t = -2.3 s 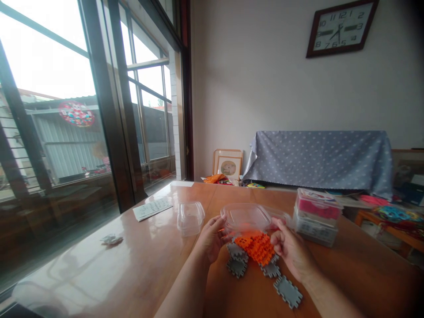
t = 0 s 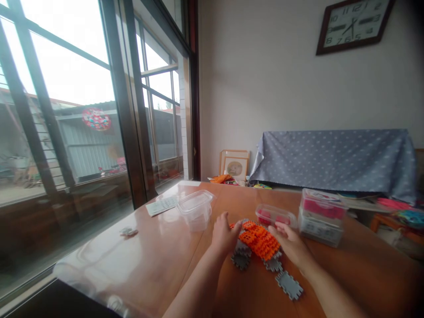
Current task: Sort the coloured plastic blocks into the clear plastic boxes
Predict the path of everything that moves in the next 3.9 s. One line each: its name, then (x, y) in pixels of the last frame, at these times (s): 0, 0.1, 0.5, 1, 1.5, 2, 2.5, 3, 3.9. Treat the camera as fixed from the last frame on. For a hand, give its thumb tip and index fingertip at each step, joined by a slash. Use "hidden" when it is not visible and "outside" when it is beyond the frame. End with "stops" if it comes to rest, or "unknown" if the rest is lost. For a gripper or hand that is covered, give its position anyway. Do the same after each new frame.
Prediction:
orange plastic blocks: (258, 239) (259, 239) (260, 239) (262, 232) (267, 241) (262, 239) (262, 238) (259, 235) (258, 252)
left hand: (241, 222)/(230, 214) (251, 229)/(234, 218) (265, 267)/(249, 226) (260, 248)/(257, 232) (250, 227)/(244, 223) (248, 226)/(246, 225) (249, 227)/(245, 226) (251, 227)/(248, 228) (248, 231)/(249, 227)
right hand: (272, 228)/(273, 224) (267, 234)/(275, 223) (263, 234)/(266, 223) (274, 228)/(273, 218) (282, 227)/(280, 223) (269, 258)/(267, 230) (267, 257)/(268, 231) (270, 240)/(265, 224) (260, 237)/(260, 224)

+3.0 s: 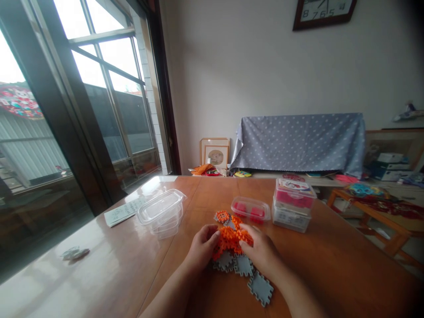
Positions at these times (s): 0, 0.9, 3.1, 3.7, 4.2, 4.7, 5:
orange plastic blocks: (231, 238) (231, 256) stops
small clear plastic lid: (251, 206) (251, 206) (251, 206) (250, 205) (237, 207) (227, 203) (218, 202)
left hand: (222, 232)/(221, 230) (221, 234)/(222, 227) (217, 222)/(218, 229) (220, 223)/(219, 230) (217, 219)/(218, 220) (197, 212)/(206, 217) (187, 217)/(193, 218)
right hand: (243, 241)/(238, 224) (233, 239)/(235, 223) unknown

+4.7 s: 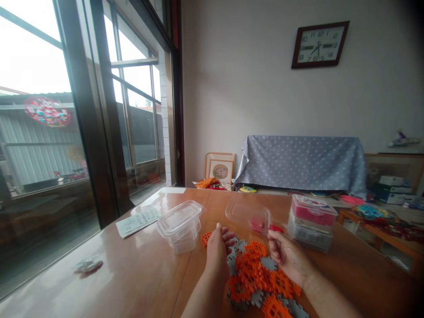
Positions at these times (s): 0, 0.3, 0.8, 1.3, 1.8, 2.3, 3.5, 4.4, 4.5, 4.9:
small clear plastic lid: (248, 216) (237, 215) (215, 217) stops
shallow clear plastic box: (266, 229) (266, 229) (266, 229) (261, 226) (268, 229) (268, 230) (262, 225) (261, 218) (257, 216) (229, 212)
red plastic blocks: (266, 228) (266, 228) (266, 228) (258, 225) (267, 230) (271, 235) (253, 247) (268, 252) stops
left hand: (221, 224)/(227, 230) (208, 228)/(212, 230) (211, 234)/(209, 232) unknown
right hand: (270, 232)/(270, 238) (253, 225)/(254, 230) (230, 219)/(229, 225) (264, 224)/(265, 228) (285, 234)/(290, 242) (284, 245)/(288, 247) (280, 242)/(288, 246) (277, 233)/(281, 237) (272, 230)/(276, 233) (240, 217)/(243, 218)

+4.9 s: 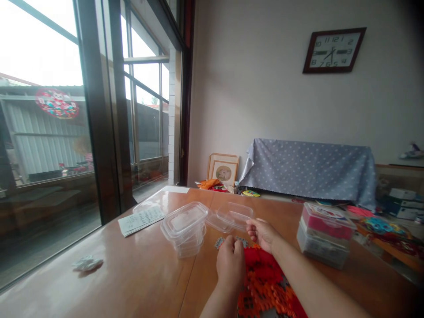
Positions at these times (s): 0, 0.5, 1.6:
orange plastic blocks: (264, 296) (264, 296) (270, 282)
shallow clear plastic box: (236, 216) (226, 217) (226, 217)
red plastic blocks: (262, 264) (262, 264) (274, 253)
left hand: (237, 243)/(241, 251) (233, 240)/(234, 242) (252, 254)/(248, 255)
right hand: (248, 222)/(251, 224) (251, 225)/(253, 230) (274, 299)/(262, 258)

